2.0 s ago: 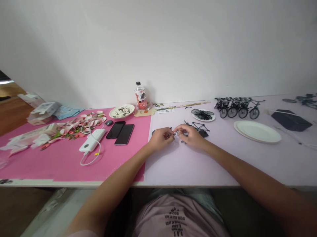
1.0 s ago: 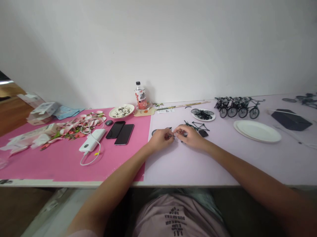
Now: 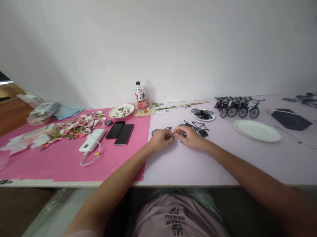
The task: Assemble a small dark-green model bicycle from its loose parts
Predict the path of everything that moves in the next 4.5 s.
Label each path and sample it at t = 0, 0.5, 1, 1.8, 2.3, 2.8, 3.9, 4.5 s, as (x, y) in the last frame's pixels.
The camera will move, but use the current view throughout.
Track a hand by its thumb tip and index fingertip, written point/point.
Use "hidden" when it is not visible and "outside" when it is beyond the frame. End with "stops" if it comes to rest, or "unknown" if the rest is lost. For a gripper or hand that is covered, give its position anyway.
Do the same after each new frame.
left hand: (171, 139)/(173, 139) (172, 139)/(174, 139) (171, 139)/(174, 139) (173, 136)/(173, 136) (173, 134)/(173, 133) (173, 134)/(173, 133) (175, 136)/(174, 133) (177, 135)/(174, 133)

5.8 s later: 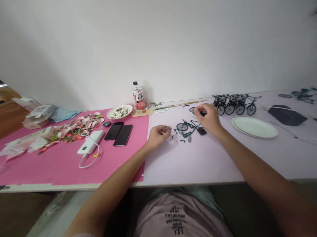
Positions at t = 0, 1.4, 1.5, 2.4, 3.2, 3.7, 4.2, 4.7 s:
small black-handled screwdriver: hidden (193, 124) (193, 124) (184, 122) (183, 124) (182, 126) (184, 127) (180, 128)
right hand: (195, 110)/(196, 113) (190, 126)/(188, 124) (190, 126)/(188, 124) (180, 123)/(179, 123) (179, 124)/(178, 125) (176, 127)/(176, 128) (177, 125)/(181, 134) (175, 129)/(179, 131)

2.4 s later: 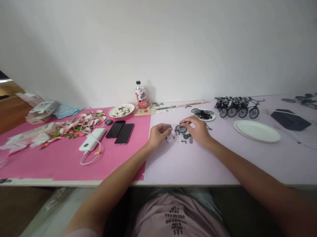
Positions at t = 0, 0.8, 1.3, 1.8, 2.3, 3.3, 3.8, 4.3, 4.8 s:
small black-handled screwdriver: (186, 123) (185, 125) (184, 126) (185, 127) (182, 129) (182, 129) (184, 128) (182, 130) (178, 131)
right hand: (182, 123)/(180, 124) (180, 125)/(180, 125) (178, 127)/(177, 128) (179, 125)/(182, 135) (177, 129)/(180, 132) (176, 129)/(182, 135) (178, 125)/(185, 136) (176, 128)/(182, 133) (175, 130)/(179, 134)

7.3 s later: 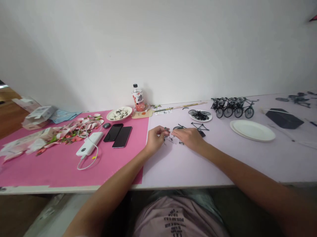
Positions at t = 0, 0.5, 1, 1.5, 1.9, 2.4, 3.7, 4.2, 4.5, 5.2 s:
right hand: (172, 133)/(175, 138) (173, 128)/(175, 138) (173, 132)/(173, 134) (173, 129)/(175, 140) (173, 132)/(174, 138) (172, 133)/(174, 140) (174, 131)/(175, 137) (174, 131)/(172, 132) (172, 135)/(172, 139) (171, 131)/(171, 139)

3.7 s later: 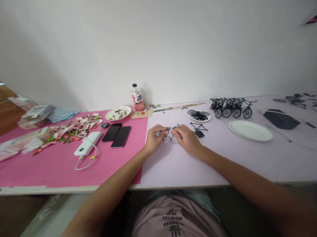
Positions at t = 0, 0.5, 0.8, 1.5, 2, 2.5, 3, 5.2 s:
small black-handled screwdriver: (176, 132) (176, 132) (173, 133) (177, 133) (173, 134) (175, 137) (179, 128) (202, 112)
right hand: (173, 132)/(174, 137) (173, 131)/(171, 132) (171, 135)/(171, 139) (170, 131)/(170, 139) (170, 136)/(172, 141) (169, 131)/(171, 138) (170, 130)/(172, 131) (193, 110)/(198, 113)

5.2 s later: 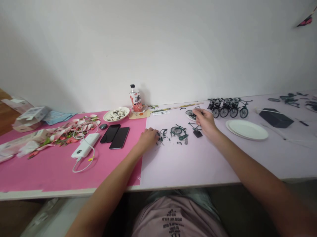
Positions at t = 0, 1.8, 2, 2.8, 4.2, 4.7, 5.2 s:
small black-handled screwdriver: (200, 113) (194, 116) (193, 118) (189, 123) (184, 124) stops
right hand: (191, 110)/(196, 113) (184, 117)/(187, 117) (183, 118)/(186, 118) (179, 122)/(182, 122) (176, 126)/(178, 126) stops

